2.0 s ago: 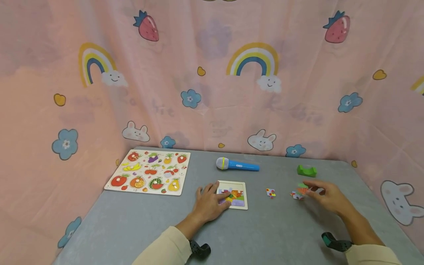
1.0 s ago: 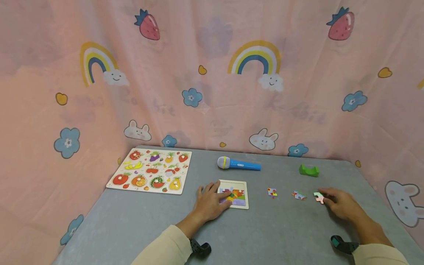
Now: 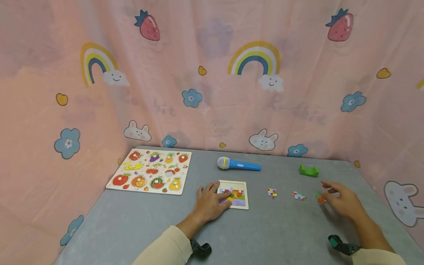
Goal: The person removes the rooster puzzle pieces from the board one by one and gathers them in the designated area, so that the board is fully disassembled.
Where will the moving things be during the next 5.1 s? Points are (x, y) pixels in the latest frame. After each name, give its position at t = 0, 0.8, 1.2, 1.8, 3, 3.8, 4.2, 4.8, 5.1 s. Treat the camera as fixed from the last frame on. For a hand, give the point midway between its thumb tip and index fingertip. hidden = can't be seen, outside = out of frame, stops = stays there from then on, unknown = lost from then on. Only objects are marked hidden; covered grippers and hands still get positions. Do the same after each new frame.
right hand: (325, 186) (304, 179) (291, 177) (269, 176) (232, 186) (234, 192) (233, 192) (230, 193) (230, 193)

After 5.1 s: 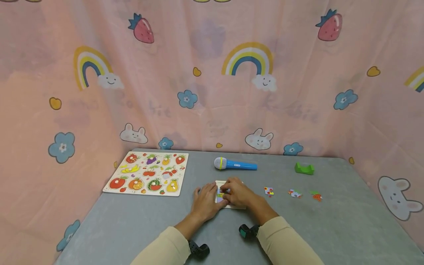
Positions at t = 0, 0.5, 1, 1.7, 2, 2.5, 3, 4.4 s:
purple and dark red jigsaw piece: (222, 191) (222, 191) (227, 184) (241, 183) (251, 186) (266, 192) (276, 201) (275, 211)
right hand: (227, 193) (227, 191) (231, 184) (248, 182) (257, 185) (273, 191) (282, 199) (281, 208)

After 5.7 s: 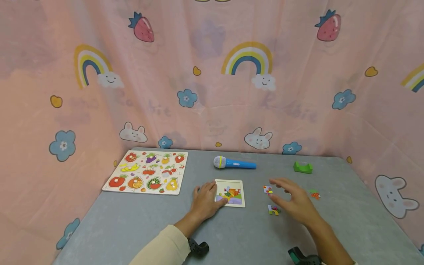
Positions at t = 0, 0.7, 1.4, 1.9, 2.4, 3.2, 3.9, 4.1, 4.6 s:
right hand: (274, 187) (255, 180) (240, 180) (237, 185) (236, 188) (237, 188) (235, 188) (236, 187) (240, 184)

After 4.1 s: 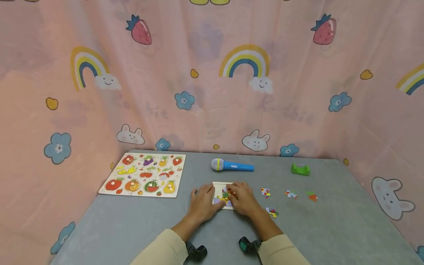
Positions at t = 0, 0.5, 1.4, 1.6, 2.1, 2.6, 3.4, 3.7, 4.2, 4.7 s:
multicolored jigsaw piece with green feathers: (227, 194) (232, 190) (243, 187) (247, 187) (255, 190) (270, 194) (290, 201) (294, 205) (296, 210) (296, 214)
right hand: (233, 190) (238, 186) (250, 184) (253, 185) (262, 189) (278, 193) (296, 200) (299, 202) (303, 206) (303, 209)

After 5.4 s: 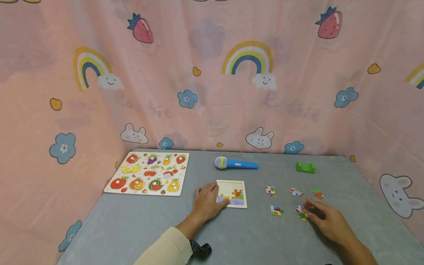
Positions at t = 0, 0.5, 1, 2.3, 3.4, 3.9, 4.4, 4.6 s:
right hand: (310, 205) (305, 194) (294, 188) (257, 183) (243, 186) (242, 189) (240, 193) (240, 193)

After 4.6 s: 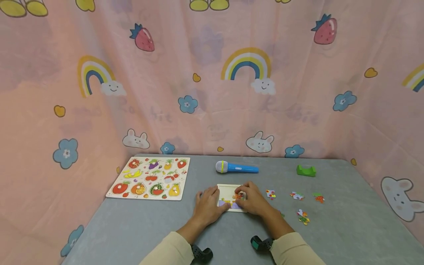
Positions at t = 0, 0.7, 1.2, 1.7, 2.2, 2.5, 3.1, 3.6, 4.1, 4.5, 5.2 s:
mostly orange jigsaw piece: (238, 197) (238, 196) (238, 196) (238, 197) (238, 196) (241, 195) (249, 191) (259, 191) (280, 195) (293, 198) (316, 208)
right hand: (241, 197) (242, 198) (241, 197) (243, 195) (245, 192) (248, 191) (257, 188) (268, 187) (287, 193) (299, 198) (322, 206)

